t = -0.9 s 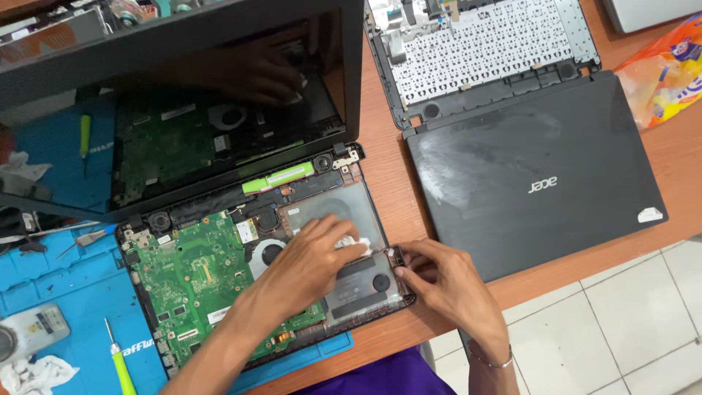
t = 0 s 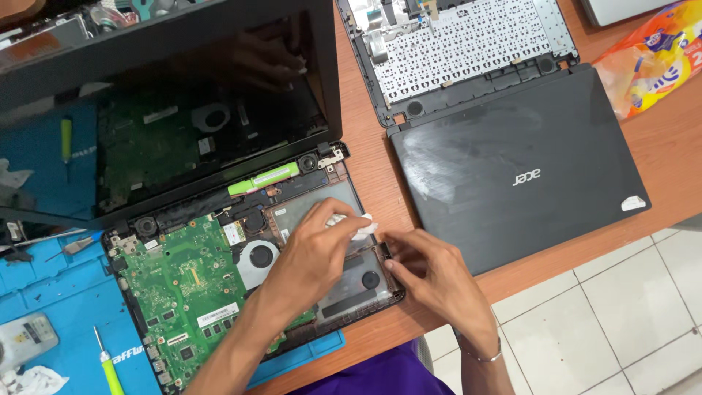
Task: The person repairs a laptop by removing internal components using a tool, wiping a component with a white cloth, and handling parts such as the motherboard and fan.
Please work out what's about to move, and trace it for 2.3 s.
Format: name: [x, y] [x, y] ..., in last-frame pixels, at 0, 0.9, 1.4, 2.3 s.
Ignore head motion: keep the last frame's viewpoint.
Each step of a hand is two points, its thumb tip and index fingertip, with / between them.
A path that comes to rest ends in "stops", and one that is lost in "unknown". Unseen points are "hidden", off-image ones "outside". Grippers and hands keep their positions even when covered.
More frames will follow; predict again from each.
small white wiping cloth: [358, 227] [339, 221] [349, 235] [361, 233]
left hand: [348, 236]/[368, 222] [329, 231]/[340, 217] [326, 244]/[354, 235] [337, 249]/[370, 238]
right hand: [387, 264]/[387, 236] [391, 210]/[382, 194] [376, 254]/[373, 231] [380, 261]/[376, 236]

